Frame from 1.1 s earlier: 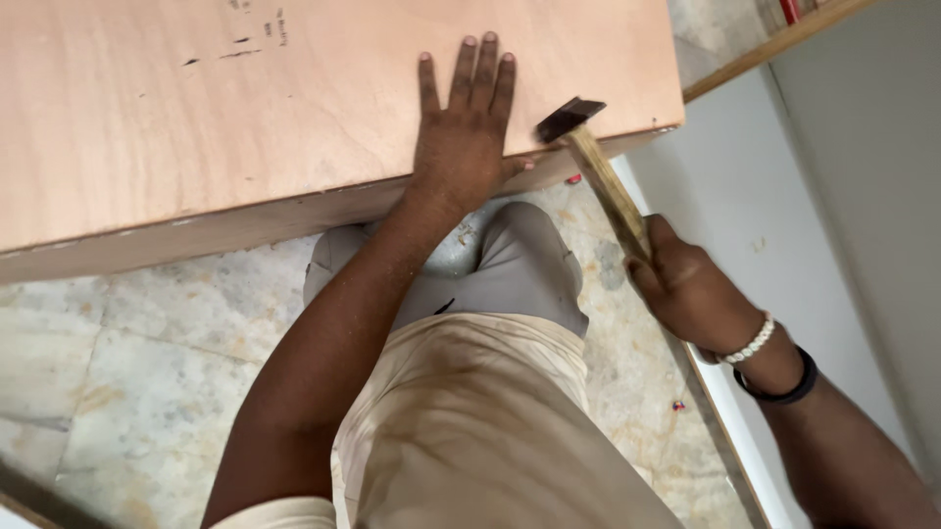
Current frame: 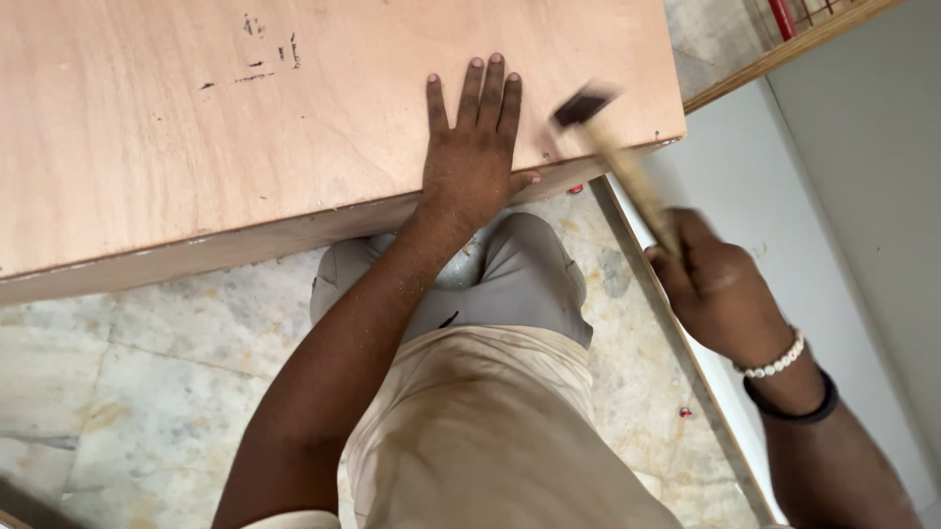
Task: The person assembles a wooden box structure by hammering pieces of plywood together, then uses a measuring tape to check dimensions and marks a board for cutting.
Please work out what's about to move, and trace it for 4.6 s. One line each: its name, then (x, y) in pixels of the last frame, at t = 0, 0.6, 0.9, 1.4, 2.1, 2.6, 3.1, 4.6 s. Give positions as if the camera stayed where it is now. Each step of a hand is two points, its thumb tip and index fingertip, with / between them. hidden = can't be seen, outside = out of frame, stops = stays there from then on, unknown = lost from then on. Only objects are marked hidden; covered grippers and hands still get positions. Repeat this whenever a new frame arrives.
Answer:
wooden-handled hammer: (623, 169) (701, 128) (655, 175) (628, 140) (592, 41) stops
left hand: (537, 180)/(509, 75) (533, 183)/(507, 77) (534, 179)/(505, 73) (508, 225)/(453, 117) (365, 165)/(286, 98) (13, 185)/outside outside outside
right hand: (638, 260)/(651, 241) (666, 249)/(675, 222) (668, 252)/(676, 236) (655, 222)/(663, 213) (356, 97)/(360, 59) unknown

